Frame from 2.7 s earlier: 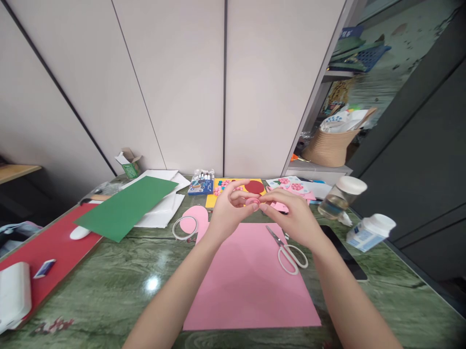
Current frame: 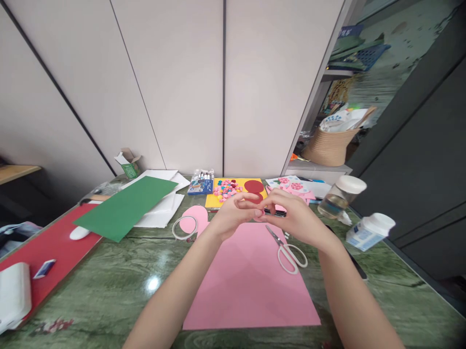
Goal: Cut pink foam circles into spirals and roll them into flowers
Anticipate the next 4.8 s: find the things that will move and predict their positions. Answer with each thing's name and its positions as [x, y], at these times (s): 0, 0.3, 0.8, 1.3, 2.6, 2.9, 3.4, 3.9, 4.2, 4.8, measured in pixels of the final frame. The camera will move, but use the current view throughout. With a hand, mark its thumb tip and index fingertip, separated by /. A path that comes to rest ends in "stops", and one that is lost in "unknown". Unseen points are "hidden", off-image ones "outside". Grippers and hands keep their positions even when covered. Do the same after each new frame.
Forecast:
small pink rolled foam flower: [259, 212] [259, 213] [259, 203] [258, 202] [259, 201] [259, 208] [258, 205] [259, 200] [258, 205] [262, 206]
left hand: [263, 213]/[258, 199] [261, 216]/[259, 200] [259, 207]/[250, 190] [260, 204]/[251, 192] [261, 204]/[252, 192] [261, 211]/[256, 193] [260, 208]/[256, 188] [261, 203]/[253, 191] [258, 208]/[259, 190] [262, 207]/[261, 189]
right hand: [261, 215]/[261, 213] [262, 218]/[259, 213] [261, 205]/[260, 206] [264, 205]/[260, 205] [262, 201]/[266, 205] [261, 211]/[264, 213] [260, 206]/[262, 208] [261, 201]/[261, 201] [261, 207]/[259, 206] [265, 207]/[264, 206]

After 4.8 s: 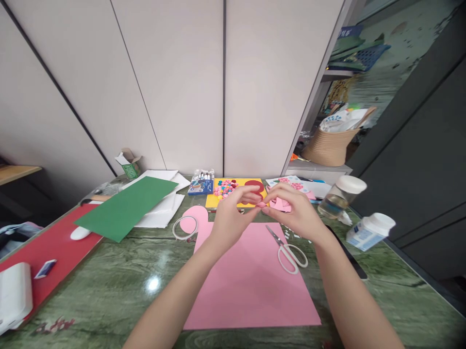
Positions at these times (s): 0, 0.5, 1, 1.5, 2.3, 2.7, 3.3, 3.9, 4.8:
left hand: [262, 207]/[261, 189] [262, 205]/[256, 191] [258, 206]/[262, 192] [265, 210]/[261, 192] [260, 210]/[270, 197] [262, 214]/[267, 201] [263, 212]/[266, 209] [267, 216]/[276, 203] [267, 214]/[269, 207]
right hand: [265, 207]/[264, 206] [264, 204]/[263, 202] [265, 205]/[264, 202] [269, 207]/[268, 203] [271, 205]/[267, 205] [275, 207]/[271, 204] [277, 210]/[273, 208] [280, 210]/[278, 209] [278, 207]/[274, 198]

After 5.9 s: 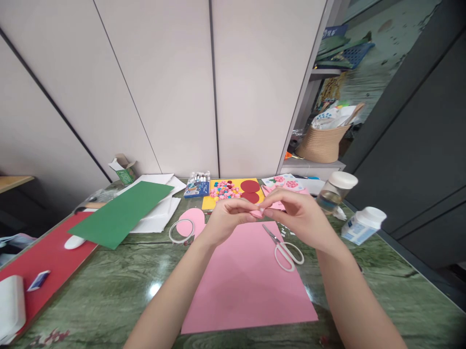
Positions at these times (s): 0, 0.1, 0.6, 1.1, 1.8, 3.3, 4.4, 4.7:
small pink rolled foam flower: [257, 213] [257, 213] [259, 218] [257, 220] [253, 215] [253, 212] [255, 223] [255, 230]
left hand: [258, 219]/[257, 213] [259, 219]/[257, 214] [260, 223]/[261, 217] [260, 223]/[259, 219] [254, 217]/[254, 214] [253, 213]/[255, 212] [255, 225]/[257, 221] [255, 234]/[256, 229]
right hand: [264, 210]/[261, 210] [264, 212]/[260, 211] [265, 215]/[262, 212] [264, 217]/[263, 216] [266, 214]/[259, 212] [265, 212]/[260, 213] [265, 215]/[266, 219] [266, 213]/[267, 217]

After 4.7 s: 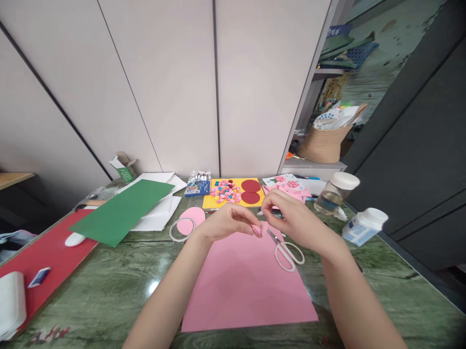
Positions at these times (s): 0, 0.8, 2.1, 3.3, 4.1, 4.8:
small pink rolled foam flower: [257, 230] [257, 211] [263, 208] [261, 204] [256, 203] [254, 205]
left hand: [258, 234]/[258, 229] [256, 217]/[258, 211] [258, 219]/[267, 210] [255, 210]/[255, 198] [252, 204]/[252, 207] [252, 206]/[253, 209]
right hand: [268, 212]/[269, 216] [290, 204]/[289, 207] [273, 214]/[275, 212] [269, 206]/[271, 207] [268, 207]/[266, 209] [265, 210]/[263, 212]

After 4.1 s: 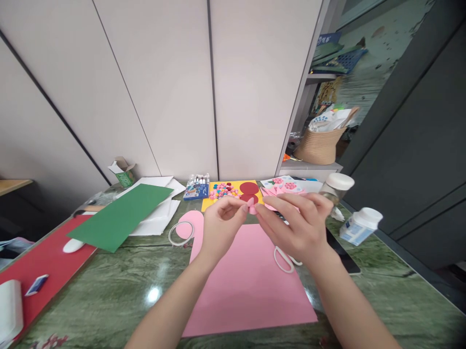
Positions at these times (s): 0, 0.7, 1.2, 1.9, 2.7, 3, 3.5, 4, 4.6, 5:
small pink rolled foam flower: [252, 206] [250, 207] [252, 208] [252, 209] [253, 213] [254, 214] [256, 214] [256, 210] [247, 203] [232, 197]
left hand: [248, 206]/[248, 209] [248, 208]/[249, 211] [249, 208]/[253, 206] [248, 209]/[253, 207] [248, 211]/[254, 213] [250, 213]/[256, 216] [252, 215]/[259, 216] [259, 216]/[259, 214] [248, 201]/[251, 205] [231, 192]/[233, 197]
right hand: [264, 209]/[261, 211] [261, 211]/[258, 213] [260, 210]/[259, 211] [262, 211]/[258, 211] [259, 213]/[260, 211] [260, 215]/[261, 212] [262, 216]/[266, 218] [259, 214]/[258, 211] [253, 199]/[245, 203] [253, 200]/[247, 201]

